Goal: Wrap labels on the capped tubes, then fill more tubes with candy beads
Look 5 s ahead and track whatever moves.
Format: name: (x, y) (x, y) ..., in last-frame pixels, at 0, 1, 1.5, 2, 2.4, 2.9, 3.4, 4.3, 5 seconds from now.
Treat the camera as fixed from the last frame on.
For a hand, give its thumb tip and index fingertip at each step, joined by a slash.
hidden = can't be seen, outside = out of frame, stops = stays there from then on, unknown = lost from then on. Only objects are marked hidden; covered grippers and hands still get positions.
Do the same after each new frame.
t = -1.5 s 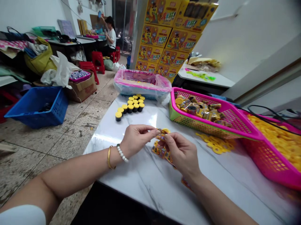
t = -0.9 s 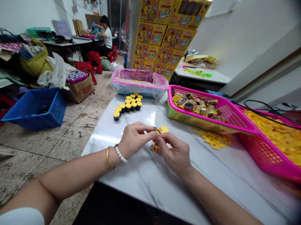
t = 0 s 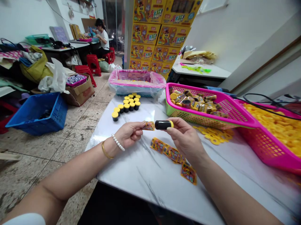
black tube with yellow cap: (164, 125) (153, 130) (151, 132) (152, 130) (151, 131) (151, 137) hidden hidden hidden
black tube with yellow cap: (115, 116) (115, 116) (115, 116) (115, 116) (115, 116) (115, 116) (115, 116) (163, 125) (163, 125)
yellow printed label sleeve: (149, 126) (146, 127) (148, 131) (150, 128) (150, 130) (151, 136) hidden hidden hidden
yellow printed label sleeve: (157, 145) (157, 145) (157, 145) (157, 145) (157, 145) (157, 145) (157, 145) (152, 144) (149, 151)
left hand: (146, 124)/(148, 124) (156, 130)/(152, 129) (155, 128)/(153, 131) (154, 126)/(152, 128) (155, 123)/(149, 132) (156, 123)/(153, 138) (161, 135)/(160, 144) (155, 141)/(150, 134) (152, 144)/(150, 138)
right hand: (166, 127)/(167, 122) (156, 137)/(158, 129) (157, 136)/(155, 132) (153, 135)/(156, 130) (156, 134)/(153, 127) (155, 140)/(155, 134) unknown

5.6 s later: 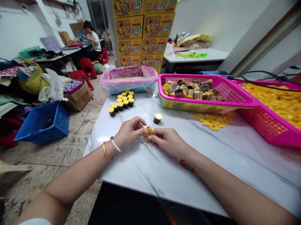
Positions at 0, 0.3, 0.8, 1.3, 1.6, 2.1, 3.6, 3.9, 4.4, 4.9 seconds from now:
black tube with yellow cap: (158, 118) (158, 118) (158, 118) (158, 118) (158, 118) (158, 118) (157, 121) (155, 124) (153, 127) (146, 130)
yellow printed label sleeve: (148, 134) (148, 132) (148, 133) (149, 131) (151, 131) (152, 130) (144, 122) (144, 124) (147, 125) (142, 130)
left hand: (149, 131)/(147, 128) (146, 124)/(142, 123) (146, 122)/(148, 131) (145, 120)/(147, 128) (145, 121)/(146, 134) (146, 121)/(145, 128) (141, 123)/(142, 122) (144, 124)/(144, 123) (146, 120)/(146, 121) (151, 129)/(151, 129)
right hand: (149, 136)/(150, 142) (150, 128)/(155, 135) (154, 122)/(156, 133) (156, 124)/(159, 136) (158, 124)/(162, 138) (158, 126)/(162, 139) (157, 121)/(155, 116) (154, 128)/(155, 120) (150, 132)/(153, 124) (150, 134)/(148, 129)

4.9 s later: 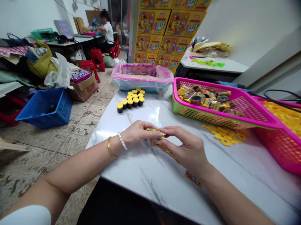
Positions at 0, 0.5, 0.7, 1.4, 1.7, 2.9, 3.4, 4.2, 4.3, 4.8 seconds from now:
black tube with yellow cap: (120, 108) (120, 108) (120, 108) (120, 108) (125, 110) (144, 119) stops
yellow printed label sleeve: (155, 142) (155, 142) (155, 142) (155, 142) (155, 142) (154, 134) (159, 127) (163, 128) stops
left hand: (164, 134)/(162, 133) (162, 132)/(159, 130) (162, 132)/(159, 129) (161, 123)/(164, 136) (137, 108)/(129, 103) (146, 124)/(143, 119) (159, 129)/(154, 133) (159, 126)/(156, 129) (158, 126)/(155, 129) (160, 126)/(159, 134)
right hand: (160, 138)/(160, 132) (158, 135)/(161, 130) (159, 133)/(159, 130) (158, 146)/(158, 141) unknown

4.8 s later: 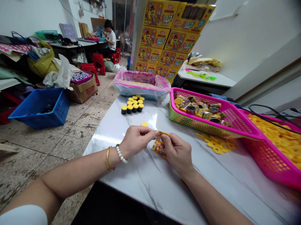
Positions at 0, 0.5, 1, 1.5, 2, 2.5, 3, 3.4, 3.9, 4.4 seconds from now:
black tube with yellow cap: (144, 125) (144, 125) (144, 125) (152, 120) (161, 114) (154, 119) (151, 123) (154, 123) (156, 123) (153, 128)
yellow printed label sleeve: (162, 136) (161, 134) (156, 136) (148, 123) (144, 120) (142, 119) (142, 122) (144, 121) (146, 119) (144, 125)
left hand: (160, 132)/(158, 140) (159, 127)/(157, 134) (162, 136)/(156, 142) (151, 121)/(147, 125) (142, 118)/(144, 118) (141, 115)/(142, 117) (142, 116)/(142, 119) (146, 116)/(144, 119) (144, 113)/(141, 115) (154, 127)/(150, 127)
right hand: (163, 136)/(164, 147) (167, 130)/(161, 141) (157, 139)/(161, 150) (145, 130)/(142, 120) (164, 115)/(161, 110) (152, 122)/(154, 117) (148, 125)/(152, 120) (150, 125)/(154, 120) (151, 126)/(156, 119) (158, 134)/(159, 120)

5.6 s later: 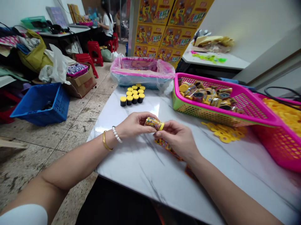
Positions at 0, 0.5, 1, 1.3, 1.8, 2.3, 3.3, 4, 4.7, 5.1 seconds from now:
black tube with yellow cap: (156, 124) (155, 128) (155, 128) (155, 127) (155, 136) (154, 125) (155, 126) (155, 127) (156, 128) (178, 120)
yellow printed label sleeve: (152, 122) (151, 126) (152, 126) (151, 125) (153, 134) (152, 124) (152, 125) (152, 125) (154, 128) (175, 119)
left hand: (157, 133)/(160, 125) (159, 128)/(158, 124) (159, 132)/(161, 122) (160, 123)/(152, 129) (161, 121)/(155, 134) (159, 120)/(154, 126) (163, 134)/(159, 125) (158, 126)/(154, 123) (161, 120)/(152, 126) (184, 114)/(170, 124)
right hand: (154, 134)/(159, 130) (157, 133)/(160, 128) (157, 127)/(156, 126) (159, 132)/(155, 121) (159, 138)/(159, 133) (158, 133)/(161, 124) (157, 129)/(158, 128) (156, 132)/(157, 126) (162, 123)/(159, 120) (186, 120)/(178, 115)

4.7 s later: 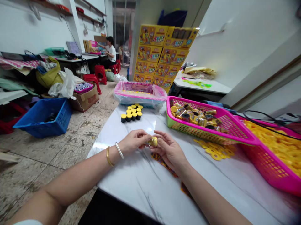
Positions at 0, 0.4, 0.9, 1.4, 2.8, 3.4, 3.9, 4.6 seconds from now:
black tube with yellow cap: (152, 142) (169, 136) (163, 142) (158, 142) hidden hidden hidden hidden
black tube with yellow cap: (123, 117) (123, 117) (123, 117) (123, 117) (123, 117) (123, 118) (145, 130) (148, 133)
yellow printed label sleeve: (150, 142) (167, 135) (161, 141) (156, 142) hidden hidden hidden hidden
left hand: (155, 136)/(149, 140) (172, 131)/(164, 139) (164, 132)/(159, 141) (162, 129)/(158, 140) (159, 127)/(155, 130) (127, 121)/(122, 115) (148, 134)/(146, 129) (147, 137)/(147, 133)
right hand: (156, 138)/(154, 135) (174, 136)/(170, 131) (167, 142)/(164, 138) (161, 142)/(160, 137) (185, 120)/(193, 106) (159, 154)/(156, 148) (160, 144)/(161, 142) (158, 153)/(157, 153)

